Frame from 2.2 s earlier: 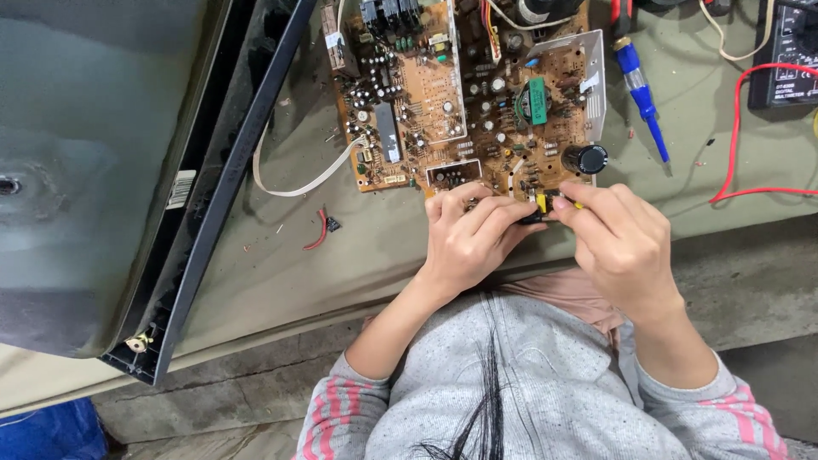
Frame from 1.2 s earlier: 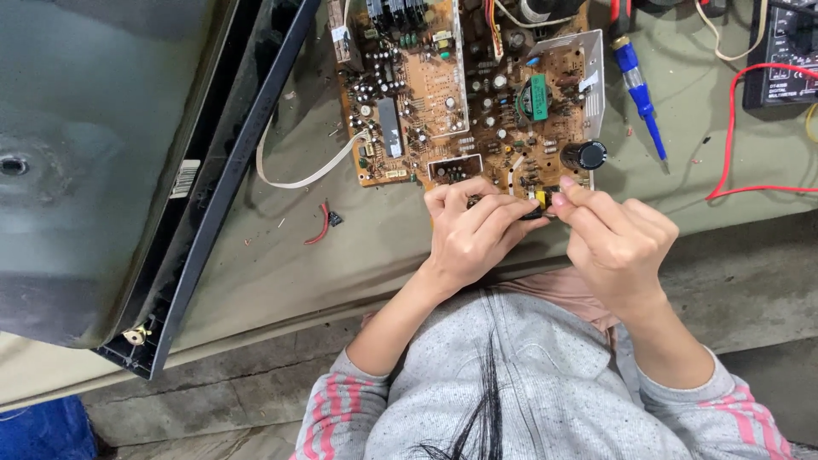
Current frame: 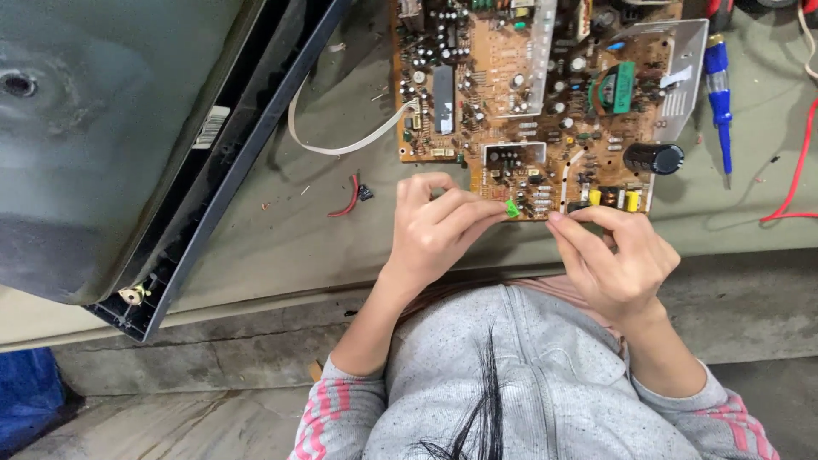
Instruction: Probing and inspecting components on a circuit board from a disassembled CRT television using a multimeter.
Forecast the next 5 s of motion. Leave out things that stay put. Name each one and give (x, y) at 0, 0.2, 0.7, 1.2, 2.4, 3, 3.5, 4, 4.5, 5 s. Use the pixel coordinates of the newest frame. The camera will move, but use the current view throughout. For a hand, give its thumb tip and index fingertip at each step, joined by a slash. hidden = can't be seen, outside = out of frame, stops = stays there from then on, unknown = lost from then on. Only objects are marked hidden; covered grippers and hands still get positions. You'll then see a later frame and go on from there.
left hand: (504, 212)/(500, 205) (516, 210)/(511, 205) (509, 205)/(503, 203) (503, 200)/(500, 198) (507, 196)/(500, 191) (512, 189)/(515, 187) (501, 195)/(498, 198) (499, 194)/(497, 192) (499, 194)/(493, 193) (504, 195)/(501, 197)
right hand: (554, 212)/(555, 216) (548, 207)/(545, 209) (545, 209)/(546, 209) (545, 211)/(547, 210) (545, 210)/(546, 211) (552, 214)/(553, 217) (546, 181)/(542, 183) (532, 178)/(533, 176) (539, 190)/(541, 185) (546, 210)/(546, 211)

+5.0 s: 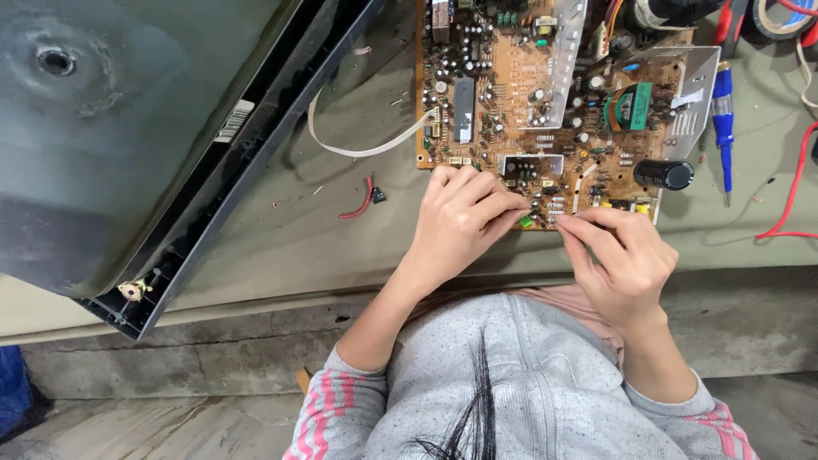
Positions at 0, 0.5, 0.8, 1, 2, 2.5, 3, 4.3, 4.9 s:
left hand: (525, 201)/(522, 203) (526, 199)/(524, 202) (526, 206)/(523, 207) (531, 210)/(526, 209) (536, 213)/(525, 210) (529, 228)/(525, 226) (526, 228)/(523, 224) (620, 237)/(614, 208) (626, 231)/(610, 209)
right hand: (564, 218)/(564, 219) (565, 220)/(564, 220) (568, 220)/(565, 220) (567, 219)/(565, 219) (577, 225)/(584, 223) (558, 231)/(558, 230) (545, 232)/(553, 231) (640, 221)/(655, 201) (633, 211)/(645, 194)

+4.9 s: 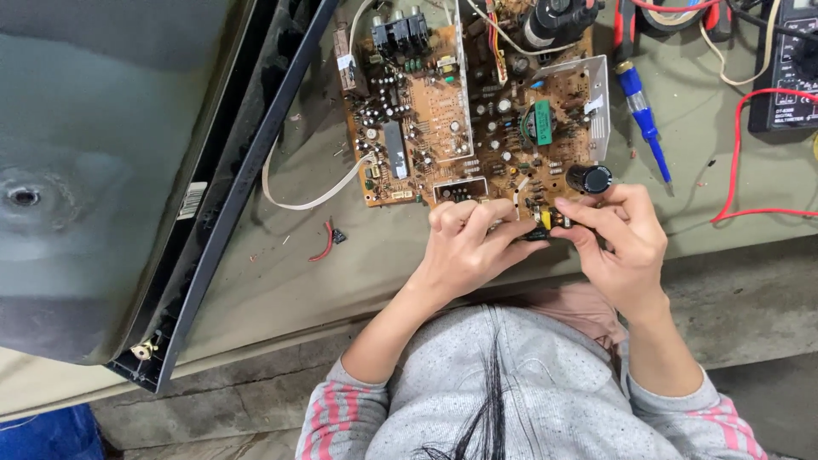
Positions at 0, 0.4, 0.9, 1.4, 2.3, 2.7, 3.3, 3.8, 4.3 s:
left hand: (549, 241)/(527, 223) (538, 237)/(526, 225) (541, 235)/(527, 225) (546, 239)/(521, 234) (539, 198)/(524, 201) (536, 199)/(526, 201) (531, 199)/(527, 199) (532, 247)/(515, 228) (523, 243)/(510, 229)
right hand: (562, 218)/(566, 202) (557, 221)/(559, 201) (557, 222)/(563, 199) (557, 224)/(564, 198) (553, 231)/(563, 201) (552, 229)/(563, 200) (552, 230)/(563, 201) (536, 231)/(548, 200) (538, 226)/(542, 204)

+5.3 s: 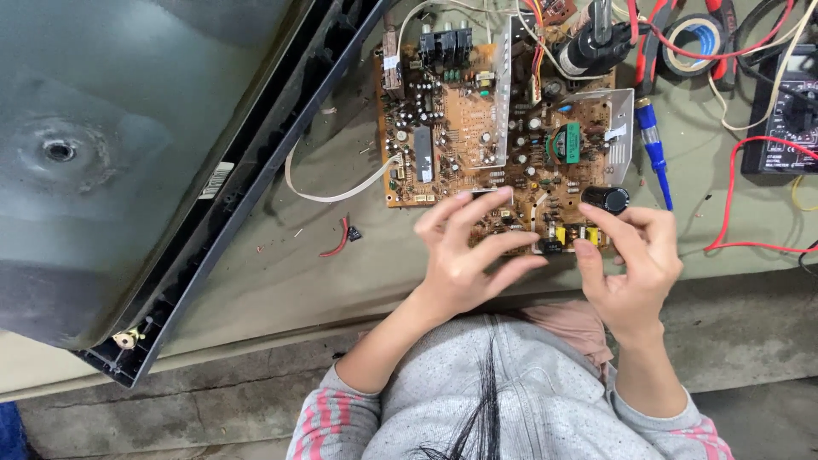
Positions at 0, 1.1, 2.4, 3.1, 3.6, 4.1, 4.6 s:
left hand: (545, 260)/(531, 233) (460, 206)/(463, 184) (459, 207)/(461, 185) (460, 209)/(462, 187) (460, 206)/(465, 187) (469, 210)/(472, 187) (484, 215)/(487, 192)
right hand: (583, 238)/(588, 207) (540, 179)/(540, 182) (537, 185)/(545, 197) (535, 190)/(540, 191) (537, 185)/(544, 194) (561, 183)/(559, 185) (553, 178)/(557, 181)

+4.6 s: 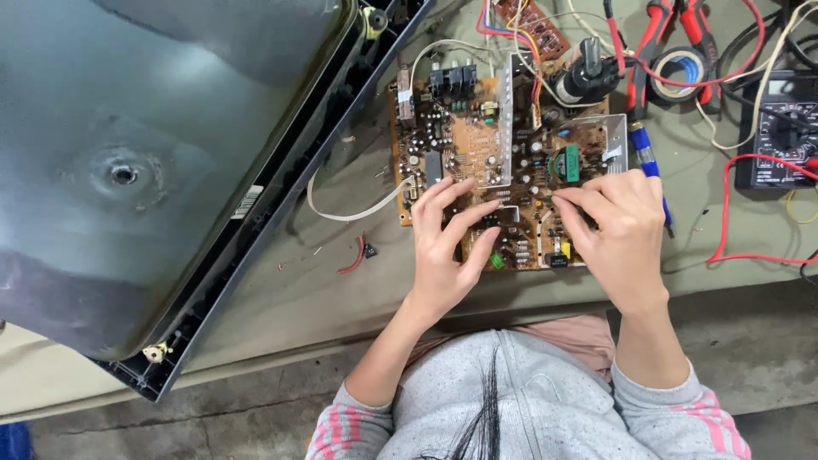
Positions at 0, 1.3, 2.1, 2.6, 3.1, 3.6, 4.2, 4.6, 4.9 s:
left hand: (494, 227)/(496, 205) (495, 218)/(493, 204) (494, 194)/(498, 182) (494, 189)/(499, 184) (496, 193)/(505, 188) (497, 193)/(506, 188) (507, 223)/(505, 197) (502, 215)/(509, 203) (501, 215)/(508, 205)
right hand: (556, 193)/(560, 196) (567, 169)/(572, 141) (524, 181)/(527, 181) (526, 176)/(533, 182) (519, 177)/(530, 184) (526, 181)/(529, 186) (639, 217)/(633, 212) (660, 211)/(657, 201) (626, 168)/(625, 161)

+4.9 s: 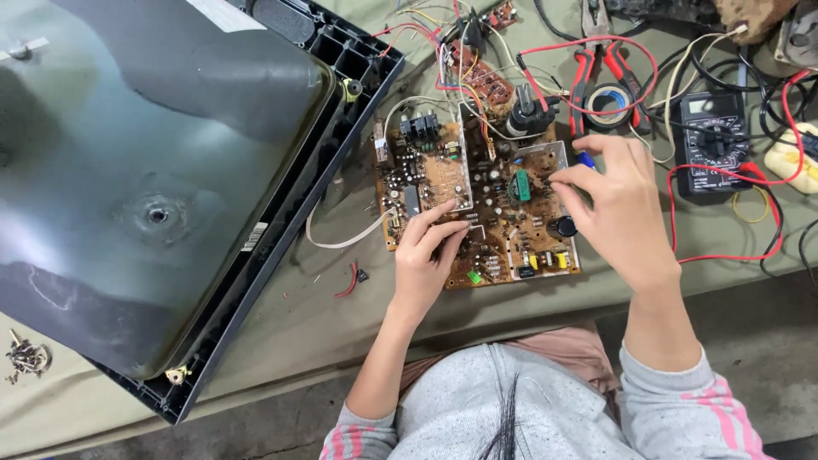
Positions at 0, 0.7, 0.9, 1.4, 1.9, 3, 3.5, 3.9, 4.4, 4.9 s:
right hand: (559, 184)/(556, 178) (546, 171)/(544, 166) (545, 172)/(546, 164) (547, 179)/(554, 173) (547, 184)/(554, 177) (547, 183)/(554, 179) (545, 187)/(553, 179) stops

